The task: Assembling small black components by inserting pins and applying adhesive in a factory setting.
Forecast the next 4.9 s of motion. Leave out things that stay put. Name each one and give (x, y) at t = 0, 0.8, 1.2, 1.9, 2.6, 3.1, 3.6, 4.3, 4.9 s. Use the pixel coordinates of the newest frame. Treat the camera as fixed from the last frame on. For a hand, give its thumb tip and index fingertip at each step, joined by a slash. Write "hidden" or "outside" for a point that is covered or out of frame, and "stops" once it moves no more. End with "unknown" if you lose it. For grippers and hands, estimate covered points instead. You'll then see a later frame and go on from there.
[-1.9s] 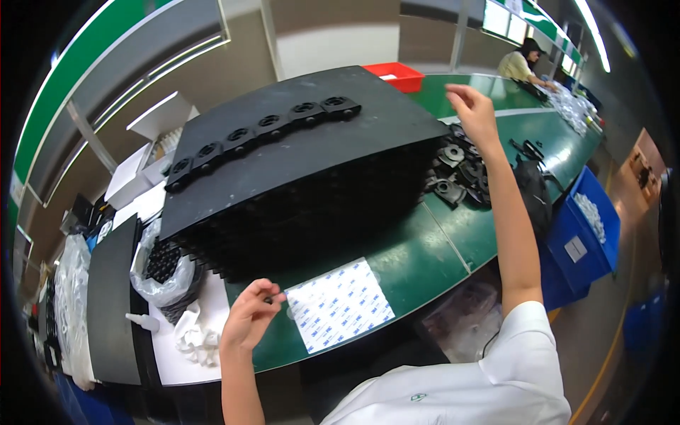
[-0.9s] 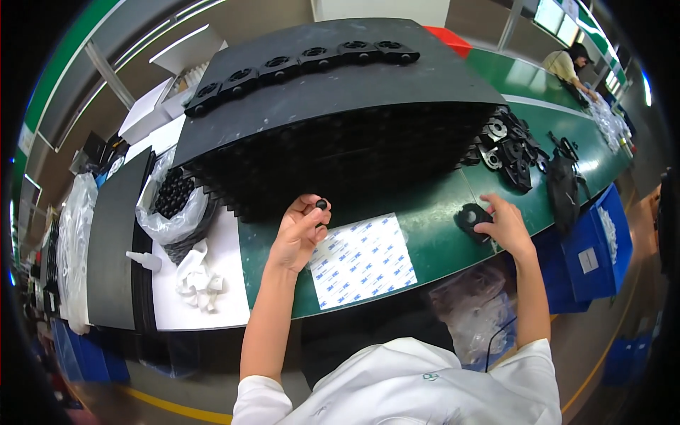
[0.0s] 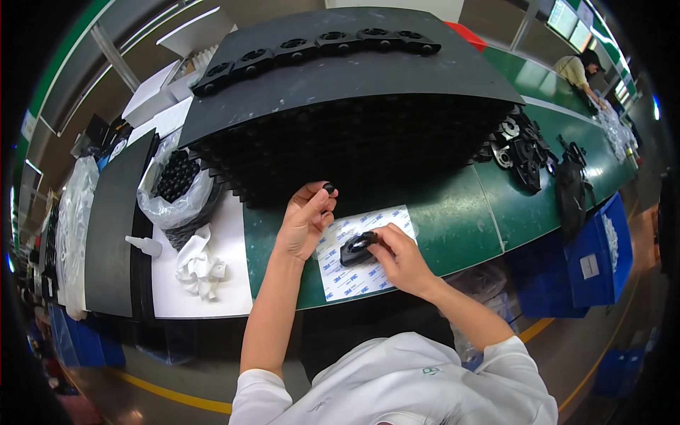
black plastic plate with hole: (358, 248) (365, 244) (397, 222) (387, 245) (395, 210) (389, 210) (378, 205) (392, 194) (332, 208)
small black round cap: (328, 188) (328, 188) (352, 206) (360, 217) (364, 216) (366, 224) hidden hidden hidden
left hand: (323, 193)/(325, 187) (324, 194)/(324, 185) (347, 208)/(353, 200) (357, 225)/(359, 210) (361, 226)/(360, 209) (370, 236)/(364, 221) (367, 239)/(360, 196) (303, 226)/(305, 205) (194, 245)/(190, 240)
right hand: (373, 249)/(370, 240) (375, 245)/(369, 239) (399, 228)/(388, 219) (408, 254)/(406, 252) (399, 219)/(396, 204) (395, 219)/(391, 208) (392, 215)/(385, 218) (403, 207)/(398, 212) (349, 216)/(346, 220)

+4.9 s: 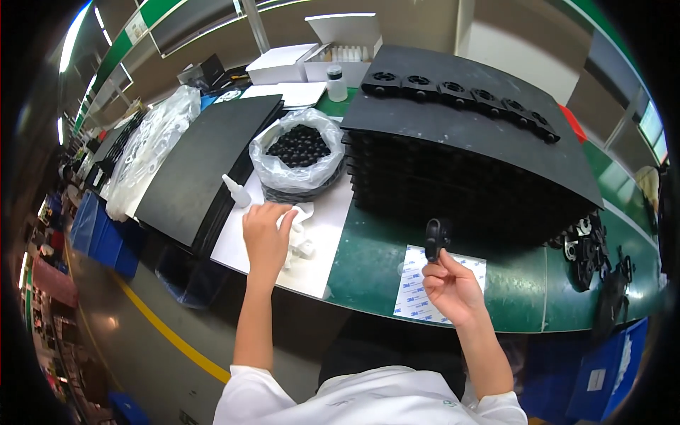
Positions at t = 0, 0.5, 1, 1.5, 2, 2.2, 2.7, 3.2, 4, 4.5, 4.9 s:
black plastic plate with hole: (436, 238) (405, 229) (396, 227) (381, 234) (406, 236) (399, 239) (412, 230) (418, 236) (422, 236) (441, 231) (592, 153)
crumpled white wipe: (297, 218) (272, 184) (381, 258) (369, 262) (332, 275) (364, 286) (393, 248) (392, 266) (375, 272) (263, 218) (260, 241)
left hand: (292, 215)/(290, 208) (283, 194)/(277, 196) (378, 266)/(381, 256) (375, 265)/(374, 262) (337, 273)/(314, 269) (359, 275)/(337, 260) (389, 261)/(394, 247) (392, 275)/(394, 268) (369, 272)/(369, 276) (256, 227)/(250, 212) (242, 240)/(234, 220)
right hand: (446, 251)/(443, 253) (414, 242)/(408, 247) (405, 243)/(392, 239) (394, 247)/(385, 247) (401, 250)/(397, 239) (400, 250)/(394, 242) (413, 247)/(406, 244) (417, 248)/(408, 239) (420, 246)/(413, 234) (439, 242)/(436, 233) (596, 169)/(604, 157)

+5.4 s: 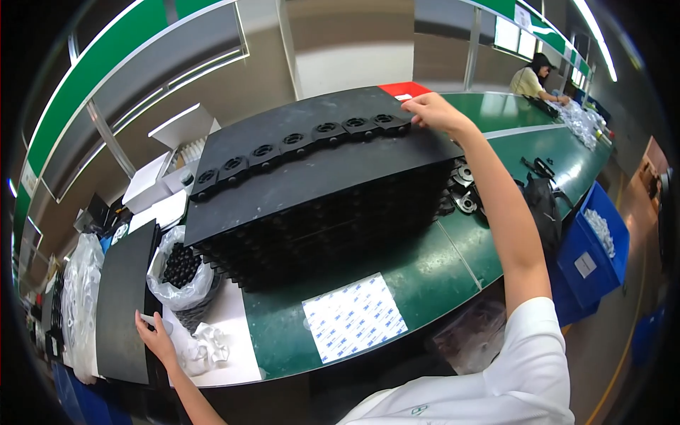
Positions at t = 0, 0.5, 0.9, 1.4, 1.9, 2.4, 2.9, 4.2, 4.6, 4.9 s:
small white glue bottle: (160, 324) (182, 342) (364, 377) (391, 318) (382, 311) (385, 316) (387, 309) (151, 328) hidden hidden
translucent glue bottle cap: (147, 318) (157, 351) (329, 375) (292, 330) (299, 331) (303, 331) (305, 328) (134, 328) hidden hidden
left hand: (153, 313)/(139, 308) (164, 353)/(159, 341) (332, 378)/(332, 369) (298, 333)/(292, 326) (307, 333)/(300, 327) (310, 333)/(303, 326) (312, 331)/(302, 321) (133, 331)/(130, 327) (144, 318)/(140, 320) (149, 319)/(137, 324)
right hand: (409, 106)/(408, 114) (412, 307)/(401, 300) (375, 376)/(359, 376) (382, 328)/(386, 308) (366, 321)/(376, 305) (364, 327)/(378, 312) (372, 314)/(381, 304) (503, 182)/(515, 172) (488, 182)/(493, 176) (485, 168)/(498, 157)

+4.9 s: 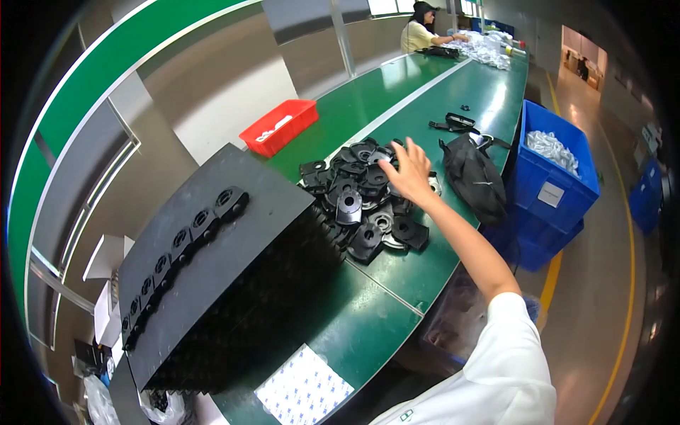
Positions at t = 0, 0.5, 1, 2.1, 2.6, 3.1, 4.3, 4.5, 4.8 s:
crumpled white wipe: outside outside outside outside outside outside (359, 420) (328, 405) (312, 392)
black plastic plate with hole: hidden hidden (320, 164) (353, 327) (344, 320) stops
left hand: outside outside outside (166, 375)/(159, 378) (147, 394)/(136, 390) outside outside outside outside
right hand: (380, 166)/(392, 144) (294, 204)/(294, 180) (325, 179)/(321, 155) (366, 337)/(355, 329) (361, 335)/(350, 327) (303, 410)/(290, 412) (338, 408)/(337, 410) (328, 401)/(316, 395) (327, 396)/(309, 392)

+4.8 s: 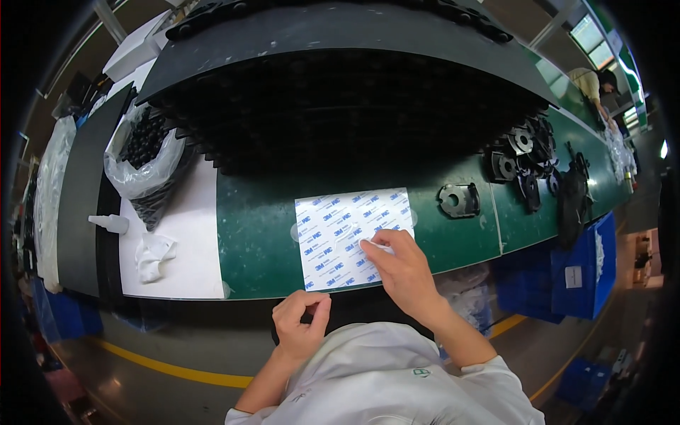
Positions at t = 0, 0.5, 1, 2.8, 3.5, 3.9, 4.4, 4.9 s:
crumpled white wipe: (369, 246) (363, 261) (379, 304) (169, 238) stops
black plastic plate with hole: (458, 200) (458, 200) (458, 200) (478, 188) (351, 235) (353, 239) (386, 230) (393, 229)
small black round cap: hidden hidden hidden (116, 119) (298, 270) (308, 268) (324, 263) (357, 252)
few small black round caps: hidden hidden hidden hidden (295, 306) (299, 307) (303, 280) (326, 266)
left hand: (325, 299)/(324, 300) (329, 298)/(327, 299) (367, 332)/(343, 292) (114, 114)/(126, 119) (292, 276)/(295, 266) (301, 277)/(308, 258) (328, 273)/(319, 257) (364, 266)/(353, 251)
right hand: (377, 261)/(368, 244) (369, 275)/(355, 257) (381, 305)/(413, 289) (487, 201)/(485, 195) (369, 240)/(367, 230) (371, 241)/(369, 231) (387, 234)/(385, 228) (397, 232)/(393, 227)

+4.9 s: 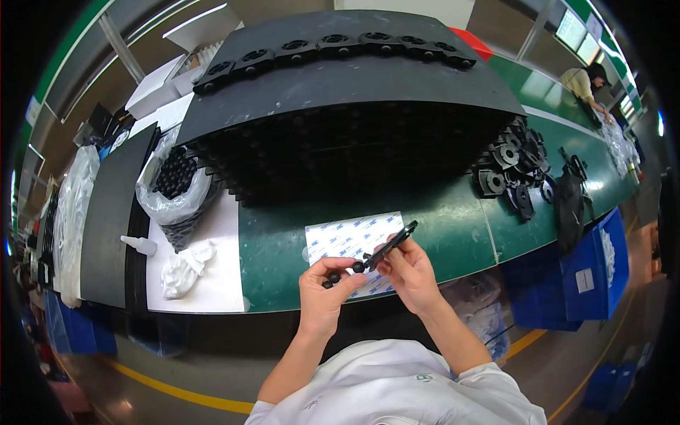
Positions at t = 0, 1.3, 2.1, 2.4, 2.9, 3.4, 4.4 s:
crumpled white wipe: (176, 277) (176, 277) (176, 277) (176, 277) (176, 277) (186, 279) (204, 277)
crumpled white wipe: (198, 258) (198, 258) (198, 258) (198, 258) (198, 258) (198, 258) (218, 254)
black plastic plate with hole: (389, 246) (482, 82) (478, 62) stops
few small black round caps: (331, 279) hidden (343, 312) (290, 313) (220, 309) (173, 302) hidden
left hand: (364, 278)/(355, 266) (344, 277)/(345, 270) (354, 277)/(357, 285) (363, 273)/(370, 281) (178, 284)/(174, 279) (176, 279)/(176, 279) (191, 266)/(199, 282)
right hand: (391, 247)/(387, 244) (497, 98)/(505, 73) (492, 172)/(483, 187) (446, 212)/(437, 230) (322, 238)/(293, 242) (219, 263)/(208, 265) (218, 264)/(210, 264)

